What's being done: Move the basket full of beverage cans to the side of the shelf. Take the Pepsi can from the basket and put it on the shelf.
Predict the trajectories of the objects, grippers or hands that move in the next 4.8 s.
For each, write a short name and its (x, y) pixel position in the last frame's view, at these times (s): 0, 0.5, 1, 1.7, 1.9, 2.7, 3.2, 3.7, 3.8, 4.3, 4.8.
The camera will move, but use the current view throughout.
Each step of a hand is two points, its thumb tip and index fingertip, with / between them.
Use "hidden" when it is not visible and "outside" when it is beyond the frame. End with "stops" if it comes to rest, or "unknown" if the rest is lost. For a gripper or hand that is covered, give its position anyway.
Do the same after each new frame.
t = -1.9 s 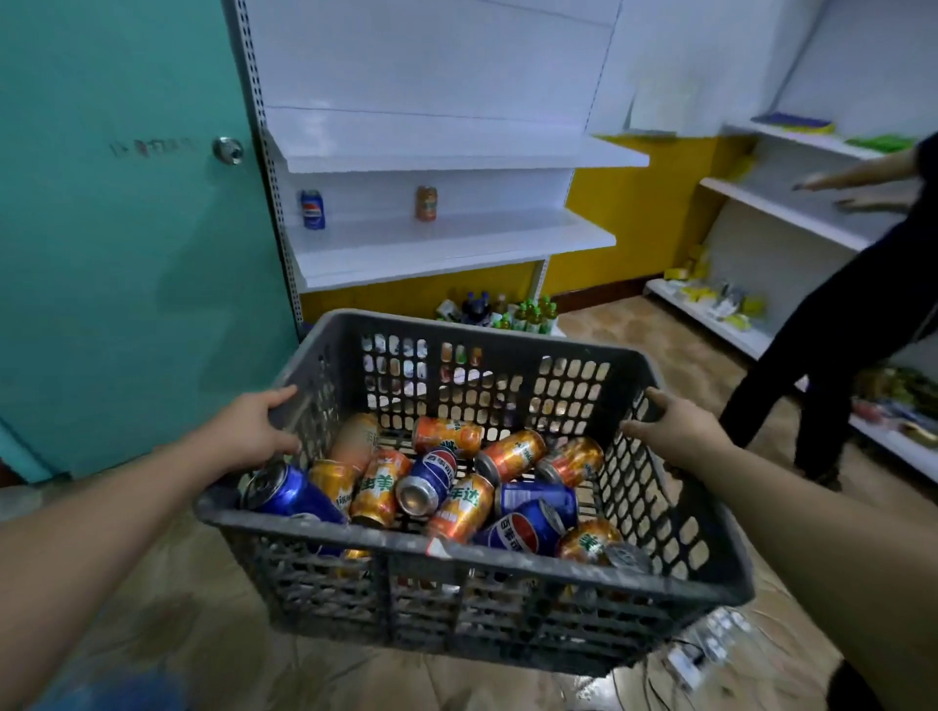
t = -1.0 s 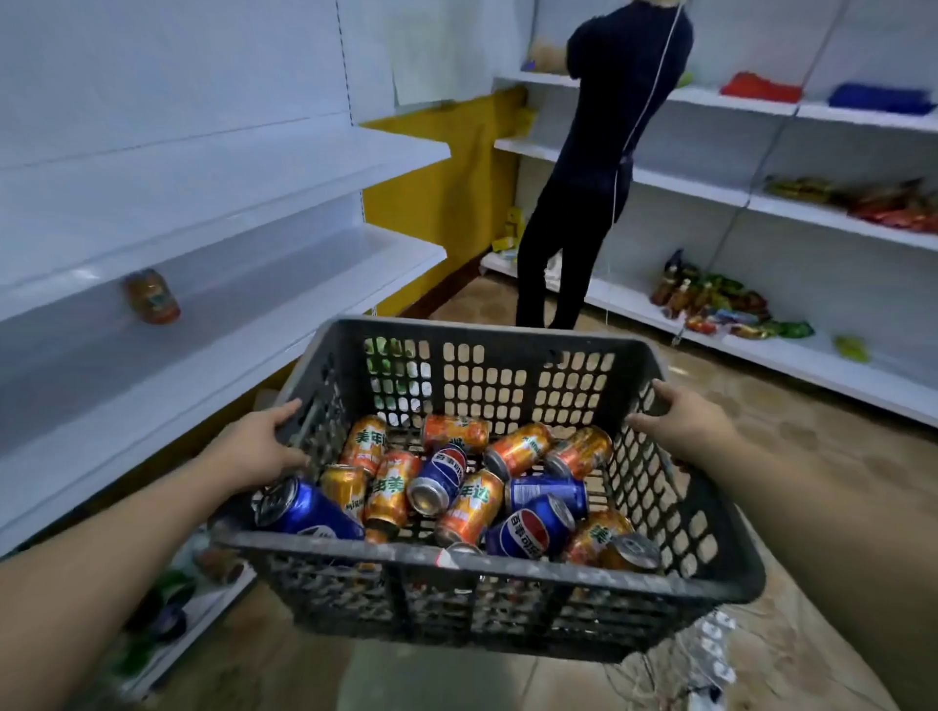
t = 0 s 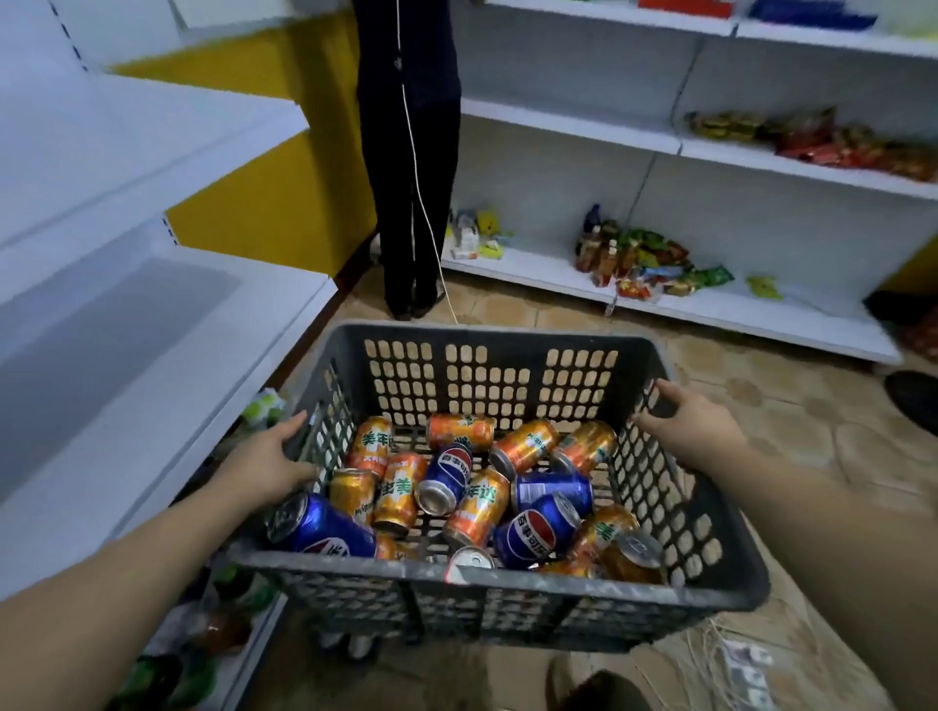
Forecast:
gray plastic basket: (495, 484) (490, 430) (462, 446) (450, 478) (444, 484) stops
blue Pepsi can: (536, 529) (536, 529) (536, 529) (536, 529) (536, 529) (536, 529) (465, 559) (468, 487) (467, 465) (402, 402) (150, 467)
left hand: (322, 472)/(304, 407) (386, 424)/(378, 390) (387, 447)/(379, 421) (372, 477)/(367, 449) (367, 483)/(361, 454) (424, 486)/(417, 463) (455, 525)/(455, 509) (464, 500)/(462, 467) (463, 491)/(457, 453) (399, 490)/(384, 437) (144, 625)/(100, 567)
right hand: (632, 412)/(659, 374) (574, 403)/(594, 385) (535, 429)/(550, 413) (520, 461)/(536, 446) (517, 467)/(532, 452) (471, 487)/(485, 470) (467, 523)/(472, 500) (467, 473)/(478, 446) (464, 462)/(475, 431) (385, 448)/(402, 395) (66, 582)/(61, 490)

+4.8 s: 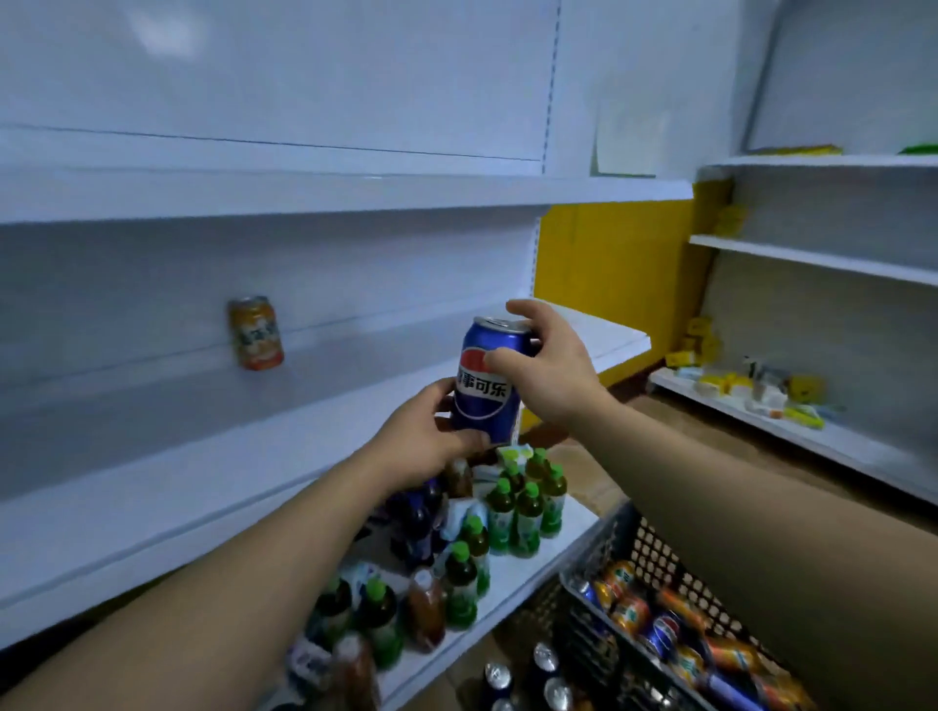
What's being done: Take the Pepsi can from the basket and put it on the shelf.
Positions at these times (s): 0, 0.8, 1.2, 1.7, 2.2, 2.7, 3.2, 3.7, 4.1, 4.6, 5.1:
blue Pepsi can: (491, 381) (10, 456) outside outside stops
left hand: (485, 440)/(476, 386) outside outside outside outside outside (487, 500)/(471, 440) (702, 607)/(683, 556) (703, 617)/(690, 602) (694, 658)/(684, 632) (692, 686)/(687, 656)
right hand: (485, 352)/(505, 299) (15, 452)/(5, 396) outside outside outside (191, 385)/(233, 347) (562, 402)/(600, 359) (787, 550)/(819, 524) (766, 607)/(784, 605) (730, 672)/(750, 672) outside/(749, 691)

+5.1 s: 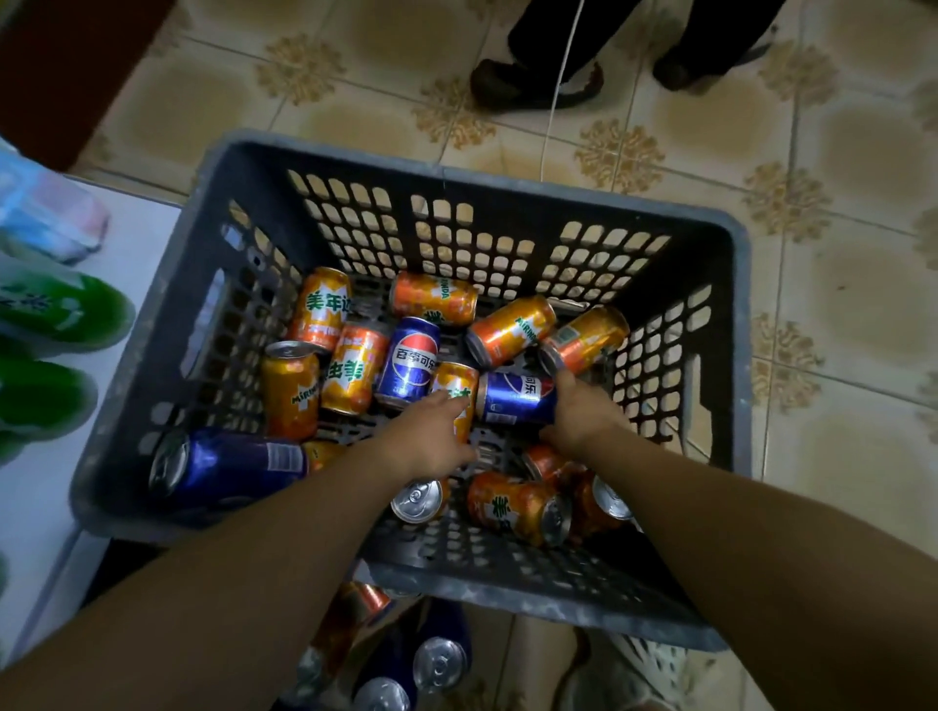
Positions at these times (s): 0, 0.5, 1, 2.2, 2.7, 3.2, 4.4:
left hand: (478, 449)/(466, 387) (490, 440)/(482, 368) (483, 449)/(463, 347) unknown
right hand: (542, 431)/(556, 375) (531, 424)/(554, 363) (504, 394)/(536, 316) unknown

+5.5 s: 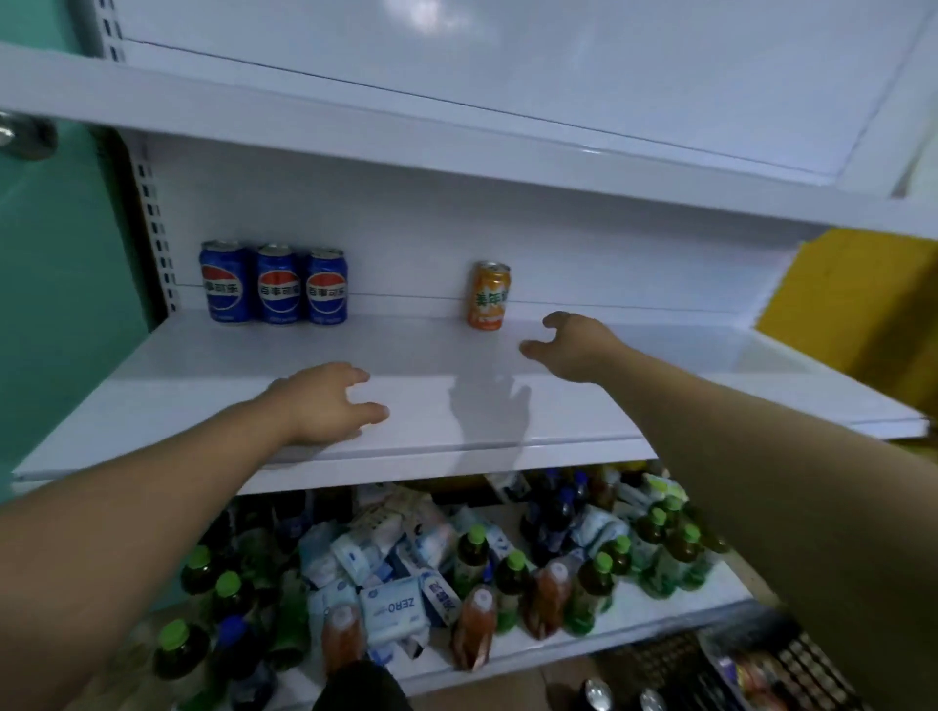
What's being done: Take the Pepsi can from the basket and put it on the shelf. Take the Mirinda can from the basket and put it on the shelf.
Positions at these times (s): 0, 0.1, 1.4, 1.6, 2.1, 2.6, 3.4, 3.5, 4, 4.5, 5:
orange Mirinda can: outside outside outside outside outside outside (620, 381) (588, 373) (538, 333) (527, 305) (524, 298)
left hand: (396, 411)/(367, 371) (484, 416)/(466, 369) outside outside outside outside/(923, 701) (611, 440)/(579, 392) (558, 431)/(521, 385) (532, 416)/(500, 379) stops
right hand: (520, 341)/(547, 320) (587, 354)/(617, 329) outside outside outside outside (614, 373)/(642, 334) (583, 366)/(608, 328) (538, 332)/(551, 302) (530, 306)/(539, 293) (525, 303)/(534, 291)

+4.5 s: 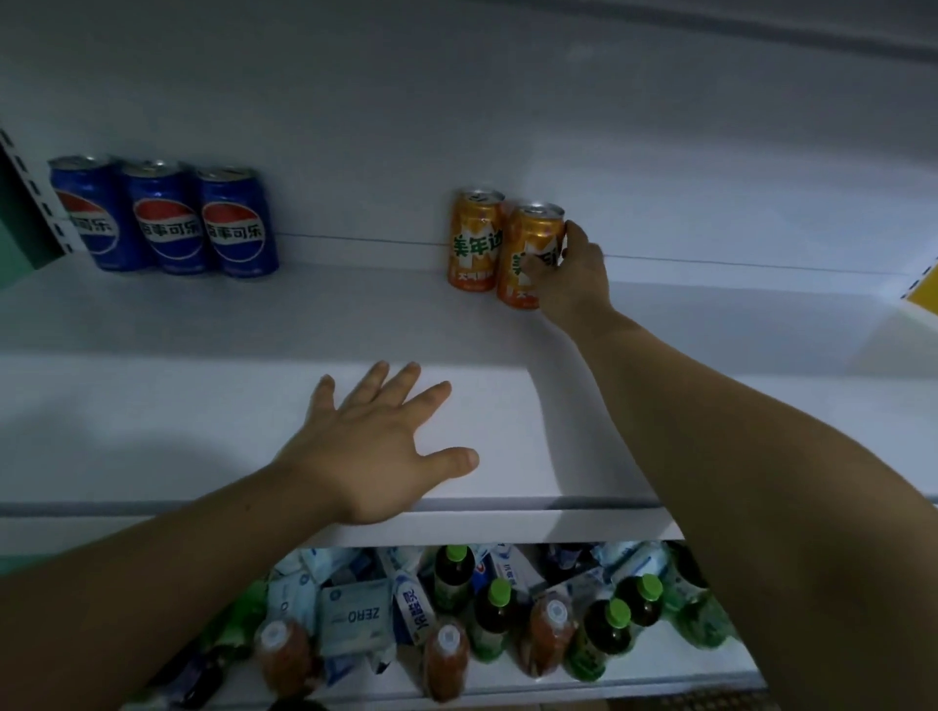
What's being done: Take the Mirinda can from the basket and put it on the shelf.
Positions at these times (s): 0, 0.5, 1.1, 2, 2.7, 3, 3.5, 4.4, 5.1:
orange Mirinda can: outside outside outside outside outside outside outside outside (603, 349)
left hand: (474, 448)/(448, 372) (473, 449)/(448, 373) (586, 495)/(544, 388) outside outside outside outside outside (517, 446)/(489, 377)
right hand: (525, 257)/(545, 236) (523, 252)/(541, 234) (787, 388)/(852, 341) outside outside outside outside outside (592, 324)/(639, 265)

